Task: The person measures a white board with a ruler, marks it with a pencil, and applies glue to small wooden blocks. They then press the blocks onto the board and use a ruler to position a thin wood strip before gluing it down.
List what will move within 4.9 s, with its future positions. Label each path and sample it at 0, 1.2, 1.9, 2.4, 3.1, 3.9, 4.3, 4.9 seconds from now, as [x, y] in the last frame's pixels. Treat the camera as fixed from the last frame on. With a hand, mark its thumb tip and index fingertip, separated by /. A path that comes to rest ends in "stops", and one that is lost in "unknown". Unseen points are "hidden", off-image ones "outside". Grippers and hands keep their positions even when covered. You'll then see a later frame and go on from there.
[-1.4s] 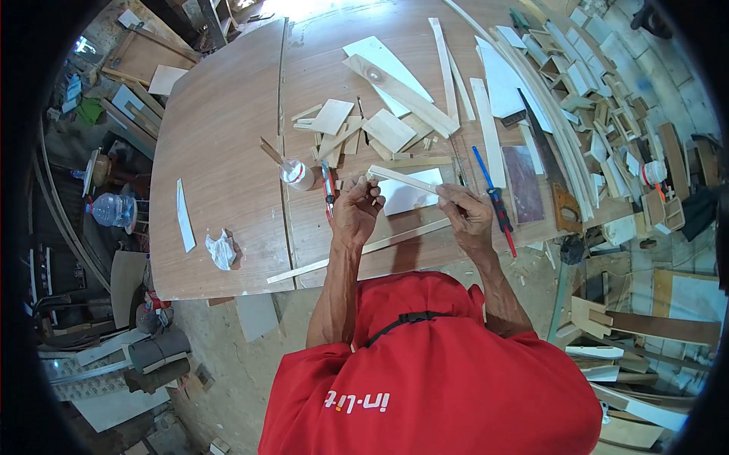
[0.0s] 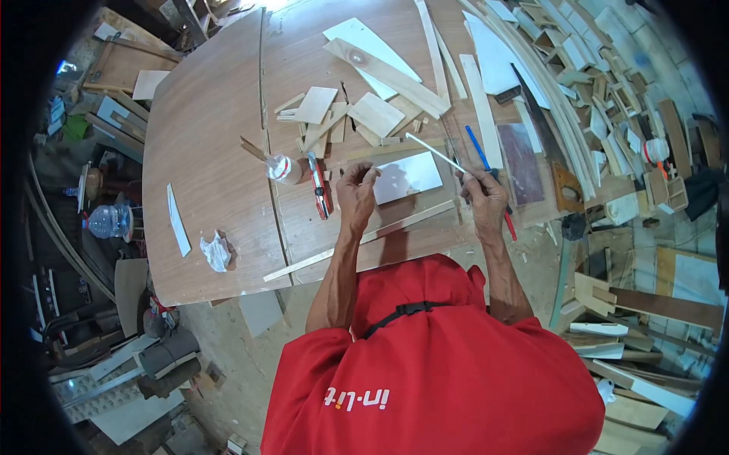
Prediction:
short thin wood strip: [440, 155] [464, 176] [462, 177] [463, 177] [465, 177] [443, 186] [432, 189] [432, 186]
small wooden block: [374, 168] [397, 159] [396, 161] [397, 160] stops
left hand: [376, 168]/[373, 163] [395, 164]/[382, 138] [395, 164]/[377, 138] [396, 164]/[379, 138] [389, 181]/[382, 149] [391, 173]/[392, 170] stops
right hand: [467, 176]/[464, 166] [484, 193]/[482, 185] [481, 195]/[480, 186] [483, 195]/[481, 184] [484, 193]/[481, 187] [468, 204]/[463, 193] [453, 209]/[450, 198] [458, 208]/[454, 196]

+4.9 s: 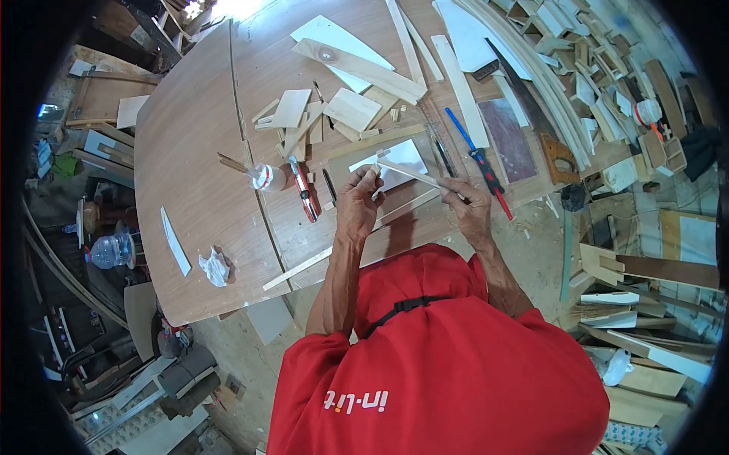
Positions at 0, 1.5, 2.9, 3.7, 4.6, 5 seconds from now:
short thin wood strip: [415, 175] [409, 169] [400, 180] [409, 173] [402, 185] [401, 186]
left hand: [371, 172]/[372, 169] [360, 167]/[359, 162] [358, 170]/[361, 167] [363, 177]/[333, 161] [354, 178]/[343, 174] [359, 179]/[339, 175]
right hand: [444, 194]/[438, 182] [439, 187]/[431, 180] [426, 196]/[423, 185] [439, 189]/[436, 178] [429, 203]/[426, 193] [433, 201]/[429, 190]

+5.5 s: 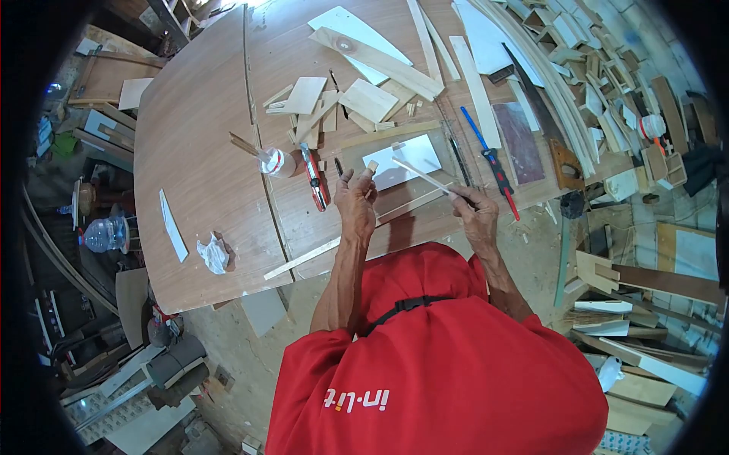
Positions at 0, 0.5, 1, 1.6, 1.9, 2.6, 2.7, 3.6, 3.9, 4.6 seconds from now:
short thin wood strip: [425, 176] [309, 156] [270, 160] stops
small wooden block: [372, 166] [335, 202] [319, 213] [364, 185] [393, 179] [400, 180] [399, 180] [404, 179] [407, 178] [413, 177]
left hand: [369, 169]/[355, 167] [334, 206]/[331, 203] [316, 215]/[315, 212] [360, 189]/[357, 180] [399, 177]/[388, 151] [408, 184]/[392, 152] [408, 182]/[390, 152] [407, 182]/[395, 152] [407, 183]/[394, 151] [380, 232]/[368, 213]
right hand: [452, 196]/[449, 188] [339, 153]/[339, 154] [292, 144]/[293, 146] [438, 131]/[430, 132] [476, 185]/[471, 180] [466, 174]/[462, 172] [456, 168]/[454, 166] [440, 170]/[438, 168] [439, 168]/[440, 167] [446, 177]/[446, 178]

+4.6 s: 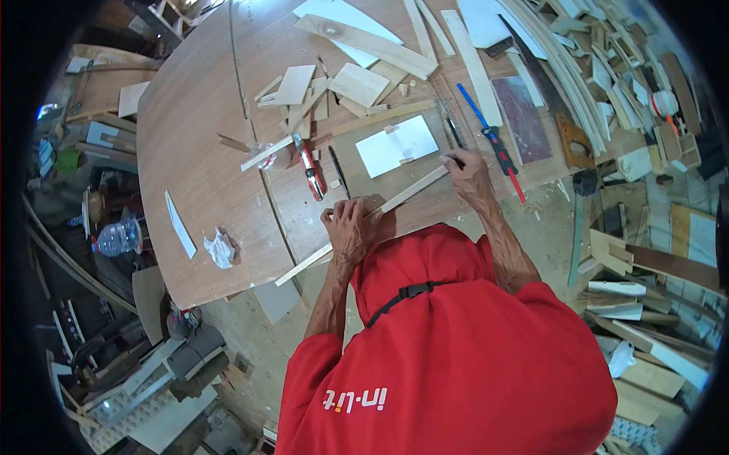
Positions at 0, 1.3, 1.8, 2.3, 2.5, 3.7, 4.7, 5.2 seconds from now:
white rectangular board: [396, 147] [399, 143] [401, 143] [405, 149] [408, 151] stops
long thin wood strip: [369, 218] [513, 87] stops
left hand: [378, 219]/[365, 200] [376, 150]/[362, 125] [382, 147]/[369, 120] [383, 154]/[363, 128] [385, 156]/[368, 128] [392, 183]/[362, 140] [391, 144]/[396, 133] [394, 143]/[397, 133]
right hand: [442, 159]/[444, 160] [532, 153]/[539, 144] [455, 144]/[454, 136] [424, 145]/[430, 125] [429, 148]/[431, 126] [439, 156]/[442, 143] stops

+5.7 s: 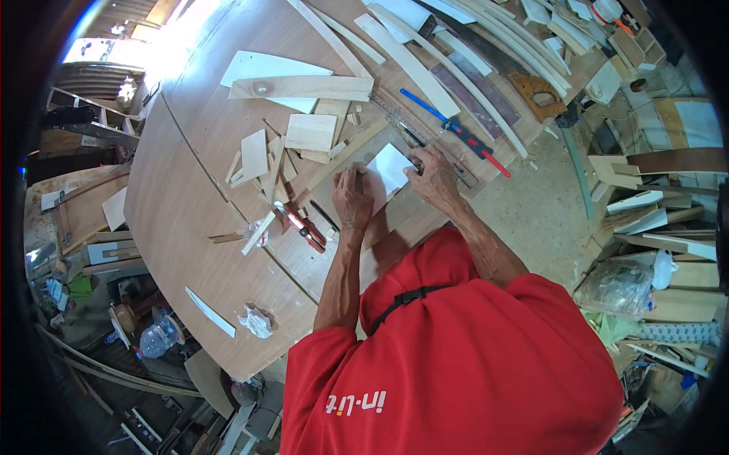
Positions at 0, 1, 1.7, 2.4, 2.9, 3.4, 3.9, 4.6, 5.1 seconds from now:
white rectangular board: [384, 177] [384, 177] [380, 181] [367, 165] [379, 168] [376, 174] [372, 175] [375, 175] [381, 176]
left hand: [365, 177]/[360, 165] [365, 175]/[363, 166] [369, 206]/[342, 178] [366, 186]/[370, 185] [380, 186]/[383, 183] [371, 195]/[368, 192] [397, 198]/[342, 190] [395, 210]/[341, 188] [373, 197]/[335, 175]
right hand: [408, 170]/[410, 158] [406, 171]/[410, 157] [407, 170]/[409, 157] [413, 166]/[410, 163] [414, 177]/[411, 170] [412, 196]/[408, 184] [414, 184]/[411, 175] [396, 149]/[394, 133] [399, 157]/[400, 142]

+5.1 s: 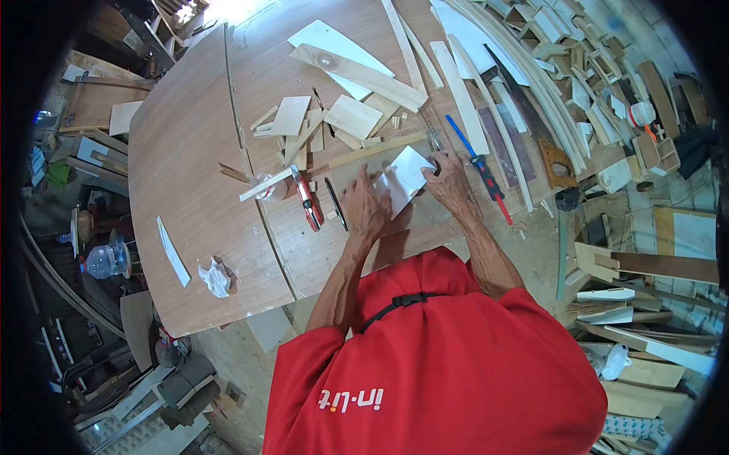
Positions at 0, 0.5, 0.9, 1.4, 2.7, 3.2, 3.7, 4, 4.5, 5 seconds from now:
left hand: [388, 197]/[363, 162] [389, 178]/[385, 166] [389, 177]/[387, 169] [389, 176]/[386, 165] [398, 216]/[371, 185] [387, 214]/[355, 171] [399, 210]/[391, 187] [402, 207]/[400, 190] [399, 206]/[399, 189] [335, 209]/[331, 200]
right hand: [425, 170]/[430, 158] [425, 170]/[430, 158] [424, 171]/[432, 158] [424, 171]/[429, 159] [441, 178]/[440, 170] [433, 179]/[433, 169] [431, 186]/[432, 176] stops

